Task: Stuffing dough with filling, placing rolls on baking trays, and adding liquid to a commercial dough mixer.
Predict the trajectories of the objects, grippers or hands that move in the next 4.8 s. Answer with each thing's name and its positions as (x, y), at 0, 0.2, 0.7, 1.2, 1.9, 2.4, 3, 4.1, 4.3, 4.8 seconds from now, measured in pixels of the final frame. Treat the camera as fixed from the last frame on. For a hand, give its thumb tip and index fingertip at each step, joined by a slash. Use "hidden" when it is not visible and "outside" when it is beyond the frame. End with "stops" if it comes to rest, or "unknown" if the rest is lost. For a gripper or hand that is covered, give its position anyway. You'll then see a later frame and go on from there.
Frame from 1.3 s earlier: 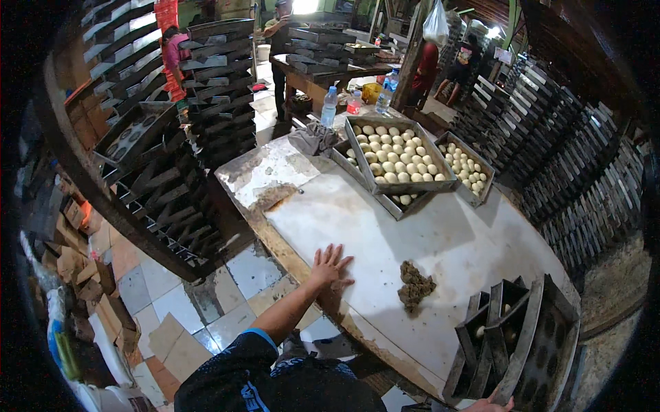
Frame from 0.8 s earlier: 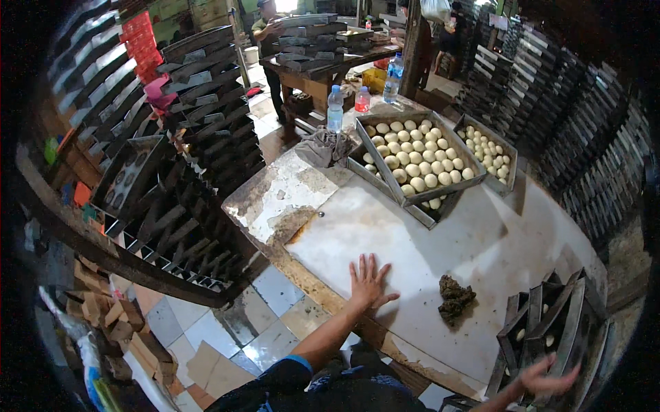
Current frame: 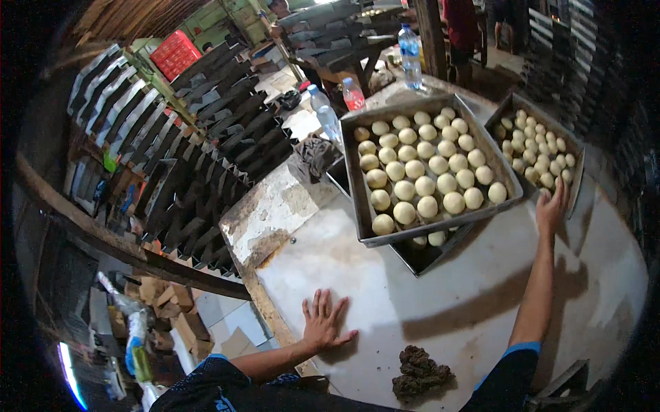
metal tray of dough balls: (534, 150) (536, 155) (553, 176) (554, 189) (583, 178) (592, 214) (271, 280) (293, 266) stops
pale dough ball: hidden hidden hidden hidden hidden hidden hidden (274, 248) (296, 250) (293, 359)
pinch of dark filling: hidden hidden hidden hidden hidden hidden hidden (328, 355) (363, 360) hidden
right hand: (547, 188)/(559, 175) (535, 189)/(544, 178) (554, 220)/(566, 222) (570, 242)/(568, 248) (615, 203)/(614, 207) (582, 389)/(602, 349) (290, 379)/(307, 375) (318, 353)/(328, 340) (350, 358)/(361, 343) (291, 364)/(301, 352)

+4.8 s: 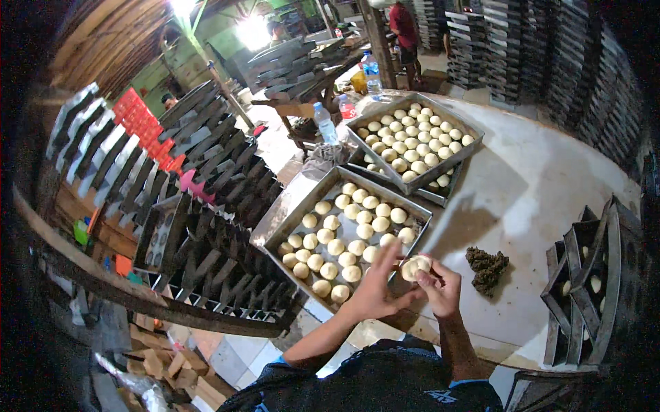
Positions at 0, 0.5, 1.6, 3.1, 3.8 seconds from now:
pale dough ball: (416, 269) (333, 347) (466, 272) (300, 345) (436, 411)
left hand: (410, 287)/(398, 240) (330, 354)/(321, 323) (467, 266)/(469, 268) (303, 346)/(309, 327) outside/(448, 402)
right hand: (418, 273)/(418, 260) (338, 334)/(337, 326) (493, 276)/(499, 267) (312, 347)/(313, 340) (449, 407)/(459, 396)

